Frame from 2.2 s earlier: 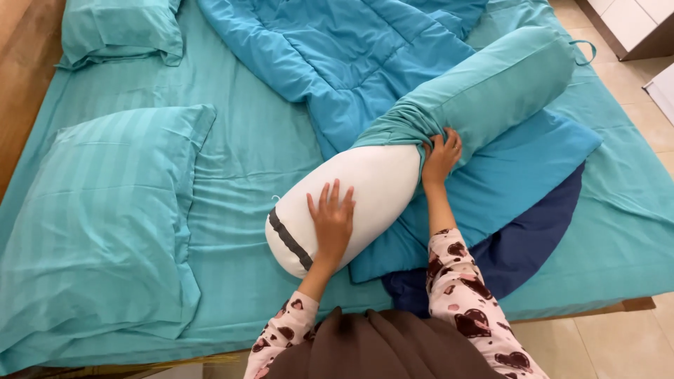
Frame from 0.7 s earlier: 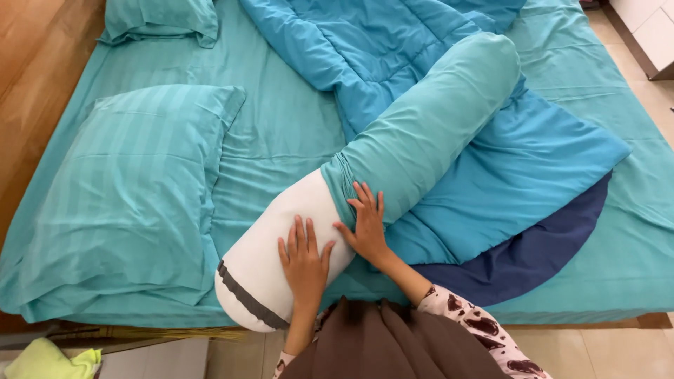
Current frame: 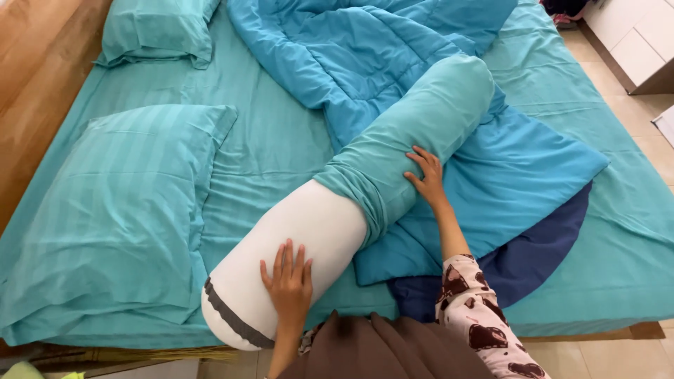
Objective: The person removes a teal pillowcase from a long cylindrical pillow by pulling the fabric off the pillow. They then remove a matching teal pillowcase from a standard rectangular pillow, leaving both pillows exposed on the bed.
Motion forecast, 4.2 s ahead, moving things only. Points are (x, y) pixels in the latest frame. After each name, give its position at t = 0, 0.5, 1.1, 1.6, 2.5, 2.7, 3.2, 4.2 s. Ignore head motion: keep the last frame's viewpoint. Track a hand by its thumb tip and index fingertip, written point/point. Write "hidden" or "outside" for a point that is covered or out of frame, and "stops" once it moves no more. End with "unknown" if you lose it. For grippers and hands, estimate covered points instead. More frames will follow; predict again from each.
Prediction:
long white bolster pillow: (332, 216) (284, 232) (276, 242) (273, 247) (247, 193) (252, 195) (272, 228) (282, 188)
teal bolster cover: (411, 142) (423, 196) (431, 226) (424, 227) (403, 169) (409, 168) (429, 195) (408, 265)
left hand: (310, 261)/(302, 245) (238, 241)/(243, 232) (283, 240)/(271, 231) (268, 280)/(247, 293) (259, 179)/(253, 178) (257, 185)/(255, 183) (263, 257)/(259, 255) (260, 215)/(217, 213)
right hand: (403, 172)/(407, 157) (387, 201)/(399, 202) (440, 207)/(443, 201) (381, 230)/(383, 219) (277, 224)/(270, 202) (293, 220)/(297, 202) (348, 274)/(331, 263) (333, 243)/(315, 205)

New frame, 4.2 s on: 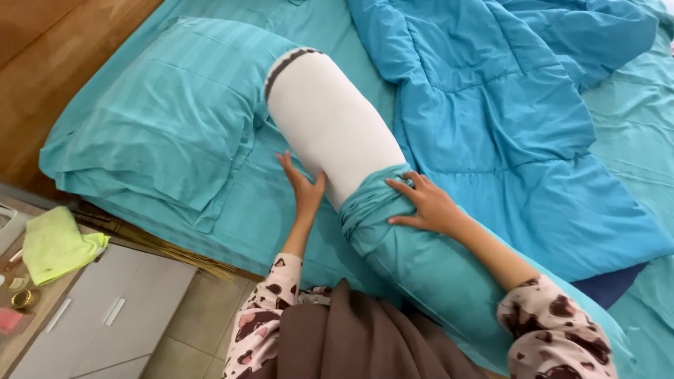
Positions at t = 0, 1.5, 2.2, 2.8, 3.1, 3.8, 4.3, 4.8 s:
long white bolster pillow: (358, 153) (329, 205) (339, 155) (370, 185) (355, 177) (346, 159) (313, 147) (315, 178)
teal bolster cover: (458, 274) (446, 290) (416, 253) (451, 288) (445, 300) (391, 291) (338, 285) (327, 316)
left hand: (322, 170)/(285, 152) (276, 207)/(268, 192) (361, 158)/(352, 135) (354, 139)/(353, 132) (335, 156)/(337, 144) (309, 192)/(294, 180) (312, 159)/(317, 148) (309, 174)/(308, 157)
right hand: (390, 223)/(387, 180) (402, 226)/(395, 204) (367, 206)/(375, 176) (412, 283)/(421, 258) (423, 260)/(419, 224) (410, 232)/(422, 233) (290, 235)/(296, 227) (301, 282)/(311, 277)

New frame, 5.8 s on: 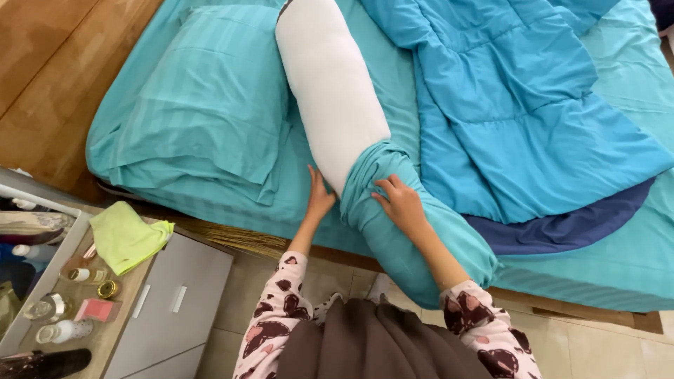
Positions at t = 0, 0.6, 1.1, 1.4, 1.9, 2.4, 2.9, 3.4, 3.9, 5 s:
long white bolster pillow: (345, 121) (338, 109) (344, 126) (349, 127) (394, 104) (383, 95) (384, 113) (348, 110) (342, 110) (355, 126)
teal bolster cover: (416, 226) (388, 233) (399, 264) (400, 262) (467, 215) (439, 210) (457, 234) (394, 235) (399, 234) (404, 251)
left hand: (336, 186)/(320, 163) (363, 137)/(362, 115) (339, 143)/(336, 126) (335, 179)/(314, 172) (365, 148)/(359, 138) (401, 131)/(388, 113) (378, 126)/(375, 115) (312, 162)/(307, 153) (323, 182)/(313, 168) (387, 168)/(384, 149)
right hand: (372, 194)/(377, 185) (357, 159)/(367, 152) (390, 248)/(392, 232) (406, 193)/(411, 183) (424, 171)/(443, 145) (407, 151)/(407, 136) (448, 229)/(456, 224) (416, 181)/(415, 159) (392, 168)/(395, 167) (440, 223)/(445, 204)

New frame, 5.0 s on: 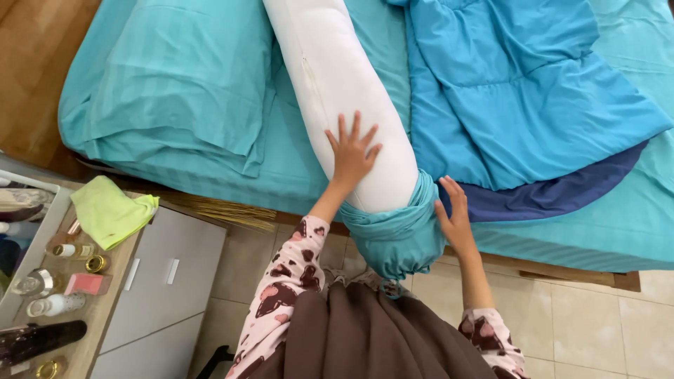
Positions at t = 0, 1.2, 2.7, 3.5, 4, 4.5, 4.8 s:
long white bolster pillow: (345, 100) (316, 119) (327, 89) (339, 107) (338, 114) (308, 139) (291, 222)
teal bolster cover: (395, 232) (357, 259) outside (470, 137) (500, 101) stops
left hand: (379, 145)/(376, 125) (369, 185)/(347, 171) outside (371, 300)/(331, 280) (376, 252)/(350, 243) (361, 368)/(355, 355) outside
right hand: (432, 204)/(439, 183) (420, 259)/(412, 243) (378, 180)/(376, 178) (527, 182)/(535, 144) (464, 158)/(461, 144) (331, 91)/(335, 68) (306, 169)/(307, 167)

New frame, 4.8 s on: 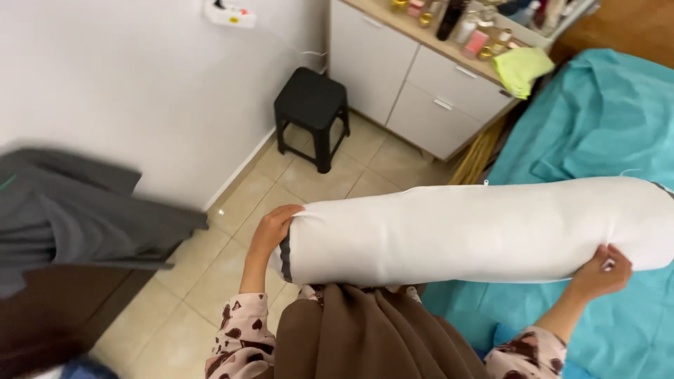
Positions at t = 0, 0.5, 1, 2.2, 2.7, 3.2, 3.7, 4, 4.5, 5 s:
long white bolster pillow: (479, 232) (360, 215) (305, 209) (305, 209) hidden hidden hidden hidden hidden hidden
rectangular pillow in teal pillowcase: (621, 121) (621, 121) (621, 121) (621, 121) outside outside outside outside outside outside
left hand: (292, 217)/(300, 207) (190, 228)/(194, 220) (255, 205)/(258, 202) (484, 245)/(491, 240) (628, 196)/(613, 191) (618, 269)/(620, 271) outside outside outside (622, 263)/(630, 264)
right hand: (599, 251)/(603, 253) (449, 195)/(451, 199) (344, 217)/(346, 215) (548, 361)/(543, 352) (597, 250)/(594, 247) (615, 264)/(611, 263) (635, 232)/(644, 231) (661, 214)/outside (646, 222)/(653, 225) (613, 240)/(626, 245)

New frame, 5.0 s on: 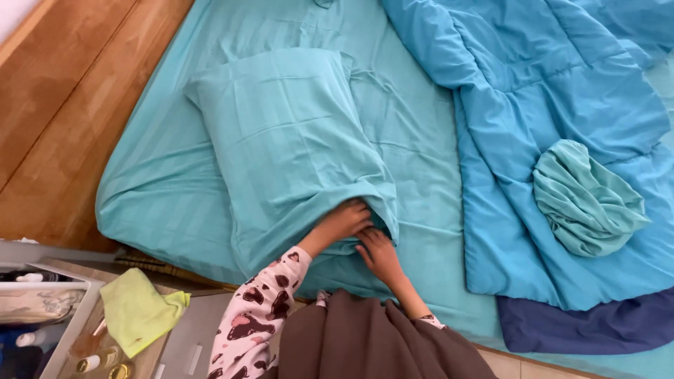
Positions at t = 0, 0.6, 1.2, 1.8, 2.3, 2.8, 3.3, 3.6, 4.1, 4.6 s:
rectangular pillow in teal pillowcase: (293, 153) (293, 156) (281, 170) (277, 171) (283, 162) (312, 140) (320, 143) (320, 135) stops
left hand: (367, 220)/(365, 213) (348, 218)/(347, 202) (321, 250)/(311, 236) (287, 222)/(278, 213) (323, 167)/(322, 169) (322, 163)/(321, 163) (396, 201)/(395, 180) (382, 178)/(383, 168) (375, 175)/(374, 161) (332, 215)/(329, 212)
right hand: (357, 247)/(356, 232) (368, 221)/(370, 215) (368, 238)/(371, 225) (356, 191)/(365, 190) (326, 243)/(322, 237) (398, 197)/(389, 186) (360, 239)/(370, 209) (368, 238)/(371, 230) (375, 253)/(375, 237) (369, 239)/(365, 229)

